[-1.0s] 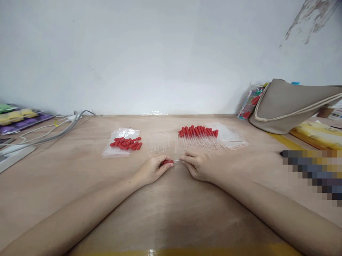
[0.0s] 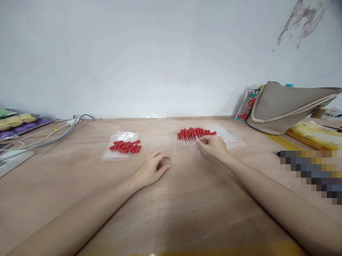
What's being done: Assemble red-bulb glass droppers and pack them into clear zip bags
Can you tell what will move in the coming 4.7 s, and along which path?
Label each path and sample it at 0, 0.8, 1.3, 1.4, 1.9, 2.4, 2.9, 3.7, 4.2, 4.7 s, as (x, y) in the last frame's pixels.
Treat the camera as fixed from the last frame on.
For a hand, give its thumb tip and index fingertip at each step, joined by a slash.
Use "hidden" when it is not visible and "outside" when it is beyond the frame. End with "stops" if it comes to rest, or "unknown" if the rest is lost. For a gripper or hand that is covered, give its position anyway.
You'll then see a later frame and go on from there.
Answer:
red rubber bulb: hidden hidden hidden hidden (145, 135) (164, 159) (167, 157) (166, 165) (164, 167) (174, 149)
clear glass dropper tube: (175, 146) (175, 146) (178, 146) (179, 146) (183, 145) (177, 159) (177, 159) (176, 165) (173, 166) (185, 162)
left hand: (168, 166)/(170, 158) (169, 166)/(170, 166) (142, 139)/(140, 139) (140, 140)/(138, 140) (147, 137)/(150, 134) (166, 160)/(160, 158) (168, 159)/(168, 158) (170, 167)/(171, 167) (170, 168)/(171, 167) (162, 164)/(162, 153)
right hand: (198, 142)/(198, 144) (179, 142)/(182, 144) (173, 144)/(176, 142) (172, 142)/(176, 141) (186, 147)/(186, 149) (182, 162)/(180, 162) (180, 162)/(179, 162) (180, 165)/(177, 165) (175, 165)/(175, 170) (181, 157)/(183, 164)

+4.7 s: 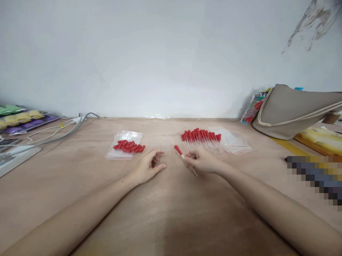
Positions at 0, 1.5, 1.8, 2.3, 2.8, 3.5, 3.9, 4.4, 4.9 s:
red rubber bulb: (142, 149) (142, 150) (142, 147) (160, 151) (170, 164) (172, 169) (170, 170) (170, 169) hidden
clear glass dropper tube: hidden (178, 137) (193, 149) (190, 151) (183, 162) (181, 169) (180, 169) (178, 169) (192, 149)
left hand: (165, 165)/(166, 154) (148, 150)/(147, 149) (143, 148)/(142, 150) (156, 153)/(158, 151) (171, 164)/(173, 164) (173, 170)/(177, 170) (174, 171)/(176, 171) (173, 172)/(176, 169) (163, 165)/(165, 166)
right hand: (184, 158)/(187, 165) (181, 141)/(184, 142) (196, 152)/(200, 156) (198, 157)/(191, 152) (189, 164)/(187, 164) (187, 170)/(180, 169) (185, 170)/(182, 171) (180, 170)/(182, 175) (190, 141)/(192, 147)

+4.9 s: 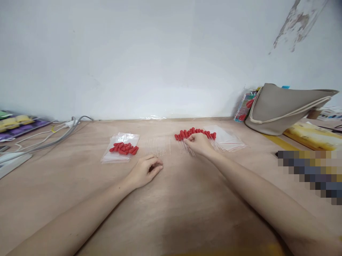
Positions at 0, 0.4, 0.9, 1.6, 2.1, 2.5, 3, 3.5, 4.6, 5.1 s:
red rubber bulb: hidden hidden (136, 150) (136, 148) (158, 156) (164, 161) (168, 168) (167, 167) hidden hidden
clear glass dropper tube: (170, 146) (170, 146) (176, 146) (185, 146) (179, 156) (176, 161) (178, 167) (176, 166) (189, 150) hidden
left hand: (161, 166)/(163, 167) (161, 167)/(163, 167) (161, 167)/(163, 166) (137, 148)/(133, 150) (158, 156)/(160, 155) (168, 164)/(169, 161) (169, 169)/(173, 169) (170, 170)/(172, 169) (164, 168)/(164, 171) (165, 172)/(166, 170)
right hand: (187, 141)/(188, 147) (179, 137)/(183, 140) (171, 145)/(172, 143) (188, 149)/(186, 145) (184, 159)/(182, 158) (182, 164)/(179, 164) (183, 167)/(179, 168) (182, 166)/(179, 169) (185, 142)/(188, 150) (178, 138)/(184, 143)

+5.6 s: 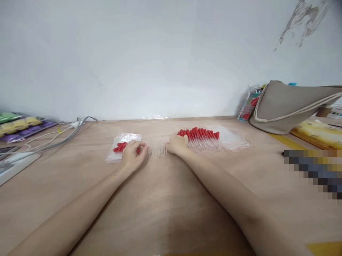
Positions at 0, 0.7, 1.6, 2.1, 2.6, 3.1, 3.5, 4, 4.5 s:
red rubber bulb: hidden hidden (147, 147) (162, 165) (166, 168) (169, 166) (170, 170) (170, 169) (167, 172)
clear glass dropper tube: hidden hidden (175, 142) (184, 164) (180, 169) (179, 166) (179, 169) (179, 168) (177, 170)
stack of clear zip bags with red bulbs on top: (124, 147) (131, 147) stops
left hand: (146, 145)/(145, 147) (144, 141)/(142, 141) (148, 145)/(146, 148) (161, 164)/(163, 165) (166, 168)/(170, 168) (169, 167)/(172, 168) (172, 171)/(174, 171) (172, 172)/(174, 172) (172, 174)/(173, 173)
right hand: (167, 143)/(171, 145) (175, 145)/(178, 145) (181, 148)/(183, 152) (194, 164)/(197, 165) (184, 170)/(186, 168) (184, 167)/(185, 168) (184, 169)/(184, 171) (184, 167)/(183, 170) (179, 169)/(182, 176)

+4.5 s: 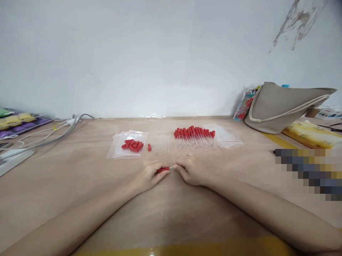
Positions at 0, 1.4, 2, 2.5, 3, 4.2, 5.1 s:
red rubber bulb: (149, 148) (149, 148) (155, 157) (161, 165) (164, 162) (165, 171) (166, 168)
clear glass dropper tube: hidden hidden hidden (187, 150) (176, 162) (173, 171) (177, 170)
left hand: (168, 171)/(169, 170) (160, 162)/(161, 161) (149, 149)/(148, 149) (163, 168)/(167, 165) (166, 164)/(167, 165) (169, 174)/(171, 173) (167, 173)/(170, 164)
right hand: (175, 166)/(178, 173) (173, 144)/(175, 144) (174, 144)/(175, 146) (194, 155)/(189, 152) (182, 165)/(181, 165) (177, 170)/(175, 174) (181, 172)/(178, 175)

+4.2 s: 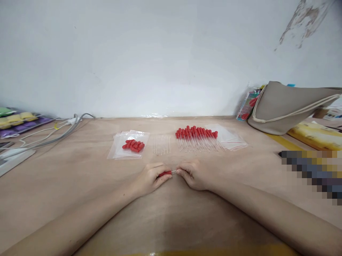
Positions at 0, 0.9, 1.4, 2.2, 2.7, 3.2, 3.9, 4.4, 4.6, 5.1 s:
red rubber bulb: (166, 173) (167, 170) (209, 133) hidden hidden hidden hidden hidden hidden hidden
clear glass dropper tube: (175, 172) (179, 172) (215, 141) hidden hidden hidden hidden hidden hidden hidden
red rubber bulb: hidden hidden hidden hidden (142, 145) (151, 144) (167, 163) (168, 162) (168, 166) (168, 169)
clear glass dropper tube: hidden hidden hidden hidden (173, 137) (188, 152) (184, 160) (178, 164) (177, 166) (178, 168)
left hand: (171, 175)/(173, 174) (169, 175)/(171, 165) (168, 174)/(170, 167) (155, 157)/(156, 158) (143, 145)/(144, 147) (149, 148)/(153, 146) (165, 165)/(169, 158) (170, 166)/(172, 162) (170, 168)/(174, 165) (172, 171)/(174, 171)
right hand: (179, 172)/(177, 175) (183, 174)/(180, 176) (211, 136)/(211, 137) (171, 145)/(171, 142) (178, 147)/(175, 142) (194, 156)/(193, 158) (190, 162)/(187, 162) (184, 167)/(182, 167) stops

